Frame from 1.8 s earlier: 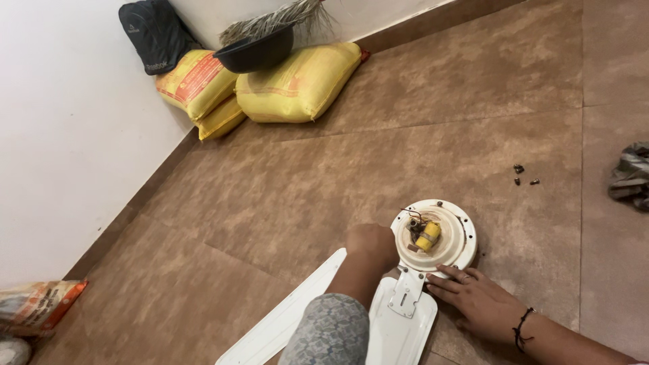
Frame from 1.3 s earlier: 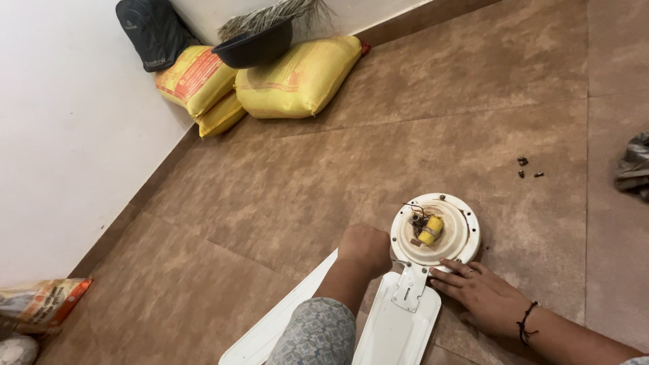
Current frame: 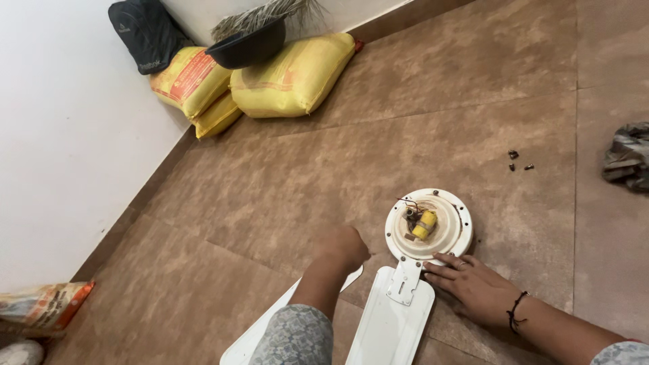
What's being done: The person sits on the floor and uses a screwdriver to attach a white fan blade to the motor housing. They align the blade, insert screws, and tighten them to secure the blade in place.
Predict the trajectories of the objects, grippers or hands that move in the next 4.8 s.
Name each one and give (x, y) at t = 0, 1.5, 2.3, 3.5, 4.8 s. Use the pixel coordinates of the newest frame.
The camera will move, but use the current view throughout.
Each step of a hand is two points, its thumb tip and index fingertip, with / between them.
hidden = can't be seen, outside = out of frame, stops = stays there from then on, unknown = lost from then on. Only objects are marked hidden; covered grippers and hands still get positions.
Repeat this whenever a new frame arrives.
left hand: (370, 255)/(352, 251) (378, 255)/(375, 271) (380, 256)/(377, 265) (377, 261)/(371, 256) (382, 259)/(376, 261)

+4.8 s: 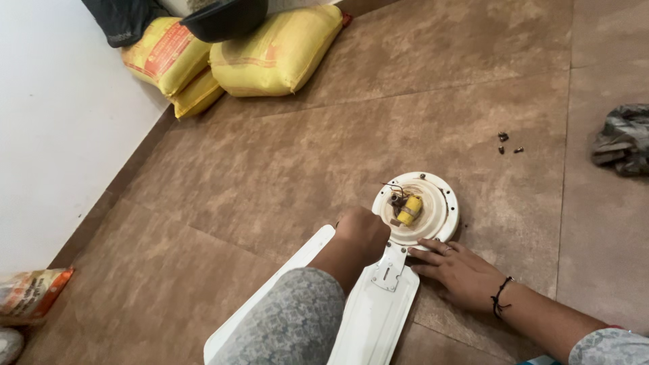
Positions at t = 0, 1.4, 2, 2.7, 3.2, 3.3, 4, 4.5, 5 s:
green-handled screwdriver: hidden (375, 245) (372, 247) (368, 249) (371, 249) (374, 249) (376, 247) (364, 253) (352, 258)
left hand: (372, 243)/(366, 245) (362, 242)/(361, 241) (364, 251)/(361, 245) (368, 247)/(363, 246) (359, 251)/(354, 251) (359, 246)/(356, 246) (357, 253)/(352, 254) (363, 252)/(356, 254) (345, 264)/(343, 263)

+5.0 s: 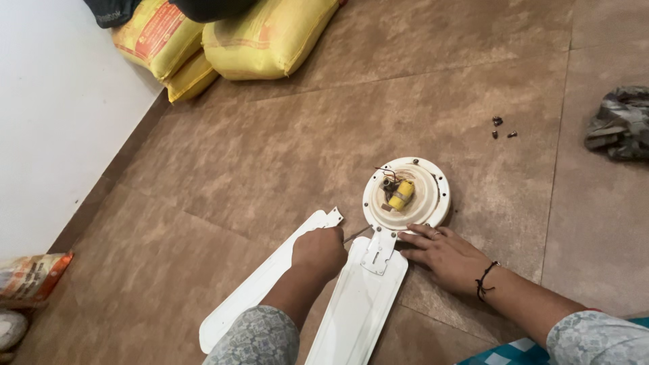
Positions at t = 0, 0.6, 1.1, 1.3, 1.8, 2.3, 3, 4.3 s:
green-handled screwdriver: (347, 239) (351, 232) (353, 237) (354, 236) (352, 233) (357, 227) (371, 223) (362, 235)
left hand: (339, 246)/(337, 244) (340, 232)/(343, 234) (352, 236)/(340, 251) (352, 236)/(340, 250) (350, 233)/(339, 247) (356, 223)/(348, 226) (364, 225)/(352, 219) (351, 240)/(350, 241)

